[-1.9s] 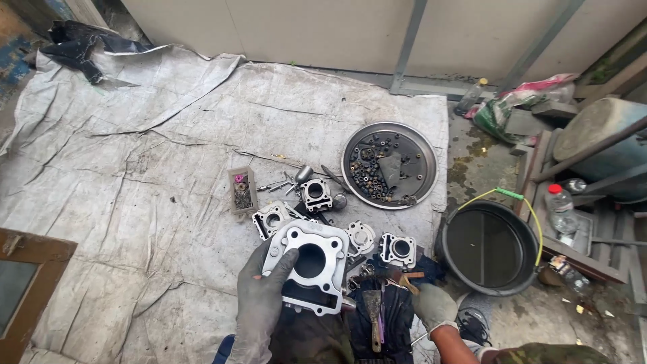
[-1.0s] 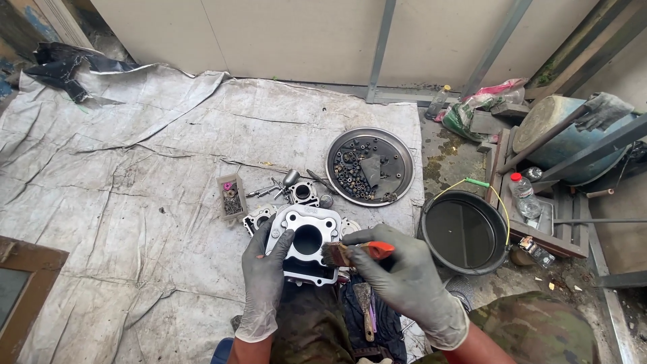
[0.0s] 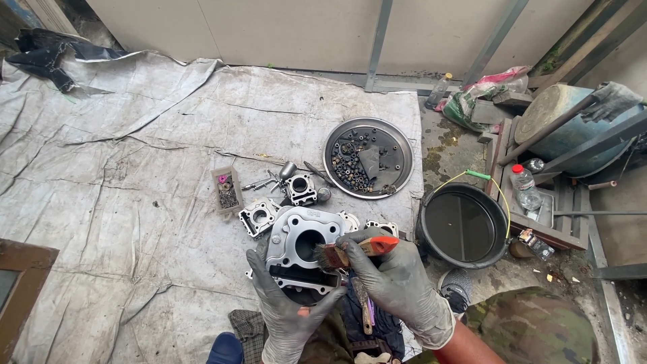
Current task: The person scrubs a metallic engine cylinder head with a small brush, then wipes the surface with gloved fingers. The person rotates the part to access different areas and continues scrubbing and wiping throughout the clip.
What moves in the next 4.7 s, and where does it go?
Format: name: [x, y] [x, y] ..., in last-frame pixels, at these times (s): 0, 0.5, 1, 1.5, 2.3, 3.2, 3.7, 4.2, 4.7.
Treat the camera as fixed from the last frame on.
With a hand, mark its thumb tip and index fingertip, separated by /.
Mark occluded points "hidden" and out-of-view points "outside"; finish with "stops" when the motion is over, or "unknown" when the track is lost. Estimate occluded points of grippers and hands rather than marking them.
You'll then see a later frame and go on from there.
silver engine cylinder block: [306, 253] [295, 249] [295, 247] [299, 247] [300, 248] [296, 248] [295, 242] [289, 247] [299, 247]
paintbrush with orange-tipped handle: [356, 251] [354, 249] [369, 256] [384, 201] [362, 239] [334, 237] [315, 189] [281, 242] [305, 202]
left hand: [342, 289]/[251, 258] [294, 266]/[237, 241] [279, 263]/[236, 237] [282, 264]/[239, 237] [285, 262]/[240, 236] [337, 281]/[243, 255] [330, 264]/[247, 241] [330, 267]/[247, 242] [320, 268]/[248, 240]
right hand: [346, 246]/[339, 244] [347, 245]/[337, 243] [364, 252]/[352, 248] [373, 215]/[368, 207] [362, 234]/[357, 229] [330, 240]/[323, 229] [304, 199]/[303, 194] [270, 234]/[275, 244] [299, 194]/[295, 198]

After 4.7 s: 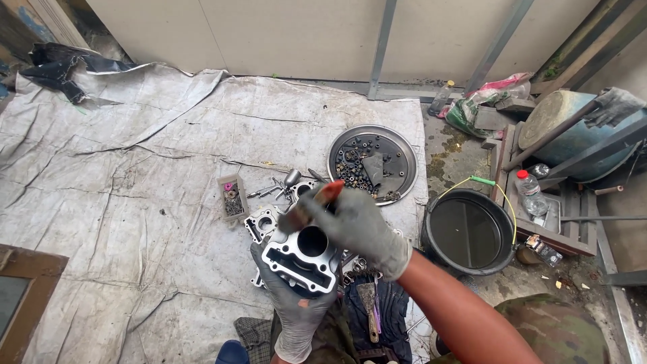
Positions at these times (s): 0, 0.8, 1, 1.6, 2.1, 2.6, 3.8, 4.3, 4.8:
paintbrush with orange-tipped handle: [310, 206] [367, 196] [341, 196] [357, 269] [364, 229] [362, 255] [355, 177] [386, 228] [354, 207]
left hand: [326, 271]/[255, 244] [313, 276]/[248, 248] [326, 268]/[249, 249] [325, 264]/[252, 248] [329, 265]/[252, 248] [315, 280]/[255, 253] [311, 276]/[255, 249] [305, 276]/[252, 245] [329, 273]/[256, 243]
right hand: [305, 199]/[301, 203] [349, 188]/[352, 211] [334, 198]/[328, 194] [344, 265]/[347, 265] [339, 236]/[336, 228] [346, 255]/[336, 257] [341, 175]/[333, 185] [383, 217]/[374, 223] [338, 214]/[332, 204]

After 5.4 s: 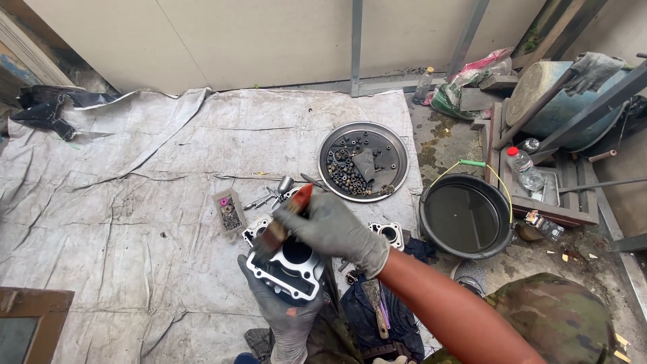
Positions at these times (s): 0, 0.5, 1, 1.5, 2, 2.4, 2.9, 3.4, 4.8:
silver engine cylinder block: [291, 258] [284, 258] [283, 256] [275, 258] [276, 261] [276, 262] [275, 266] [285, 262] [287, 259]
paintbrush with orange-tipped handle: [283, 220] [317, 277] [392, 268] [366, 294] stops
small folded piece of sandpaper: hidden hidden hidden hidden [377, 276] [370, 267] [322, 238] [292, 271] [334, 236]
left hand: [308, 279]/[244, 263] [299, 285]/[235, 263] [289, 288]/[235, 265] [275, 302]/[228, 272] [291, 287]/[227, 269] [300, 290]/[229, 271] [306, 289]/[227, 271] [309, 283]/[237, 267] [308, 279]/[236, 262]
right hand: [278, 213]/[292, 232] [326, 286]/[323, 266] [391, 258]/[396, 275] [402, 300]/[420, 307] [374, 274]/[364, 262] [367, 274]/[363, 245] [332, 252]/[321, 237] [311, 287]/[286, 272] [342, 245]/[337, 228]

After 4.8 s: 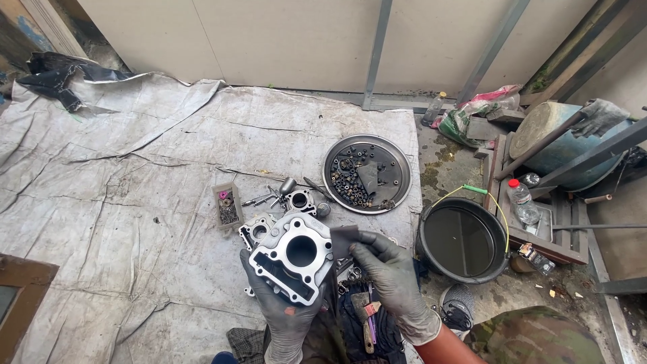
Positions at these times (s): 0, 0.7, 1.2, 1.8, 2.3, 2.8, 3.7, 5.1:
silver engine cylinder block: [296, 258] [301, 259] [304, 257] [299, 257] [298, 256] [300, 253] [299, 248] [309, 251]
small folded piece of sandpaper: [344, 241] [326, 244] [330, 231] [308, 257] [308, 273] [326, 240] [312, 241] [314, 259]
left hand: [316, 281]/[244, 255] [321, 282]/[251, 257] [319, 293]/[253, 250] [320, 285]/[249, 252] [323, 280]/[250, 253] [317, 279]/[250, 252] [322, 290]/[249, 235] [317, 284]/[268, 218]
right hand: [351, 250]/[348, 234] [322, 276]/[321, 233] [325, 256]/[318, 227] [308, 310]/[299, 266] [315, 314]/[303, 263] [325, 288]/[318, 242] [320, 284]/[307, 238] [320, 287]/[309, 255]

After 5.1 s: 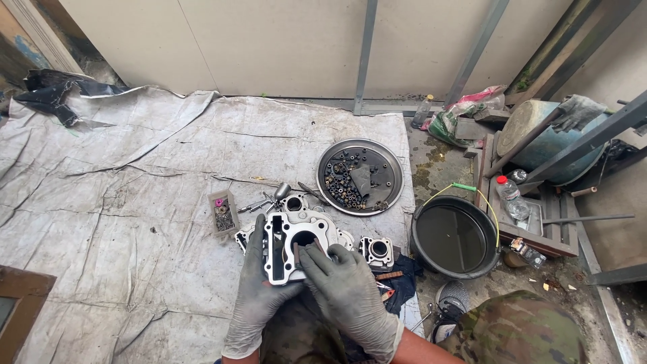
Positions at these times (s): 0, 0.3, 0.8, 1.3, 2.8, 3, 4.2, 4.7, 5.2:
silver engine cylinder block: [299, 247] [303, 251] [301, 243] [320, 251] [318, 248] [317, 248] [315, 248] stops
small folded piece of sandpaper: [304, 254] [323, 250] [313, 247] [343, 242] [338, 262] [334, 270] [337, 244] [333, 257] [337, 249]
left hand: [308, 278]/[259, 216] [309, 286]/[271, 217] [290, 260]/[273, 225] [292, 250]/[288, 232] [287, 243]/[290, 225] [285, 242]/[290, 226] [282, 245]/[285, 230] stops
right hand: [311, 280]/[299, 250] [331, 285]/[319, 249] [327, 279]/[307, 245] [353, 297]/[340, 249] [354, 299]/[335, 265] [353, 305]/[328, 266] [348, 285]/[331, 243] [347, 295]/[329, 259] [348, 290]/[332, 249]

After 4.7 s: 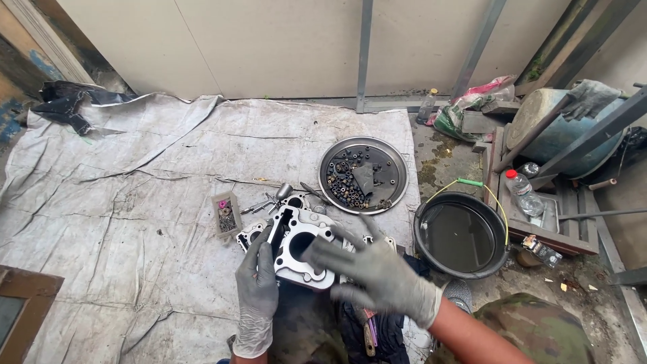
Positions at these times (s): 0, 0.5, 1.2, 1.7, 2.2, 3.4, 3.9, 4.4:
small folded piece of sandpaper: [315, 255] [319, 246] [312, 258] [311, 256] [313, 253] [334, 225] [301, 283] [326, 233]
left hand: [265, 246]/[269, 229] [264, 245]/[269, 229] [261, 246]/[266, 230] [257, 247]/[262, 231] [256, 246]/[262, 232] [252, 246]/[259, 232] [254, 248]/[262, 231] [260, 246]/[266, 230]
right hand: [329, 294]/[312, 258] [330, 289]/[314, 247] [329, 301]/[304, 256] [327, 298]/[307, 262] [328, 297]/[306, 255] [334, 269]/[322, 227] [315, 322]/[298, 274] [326, 283]/[309, 243]

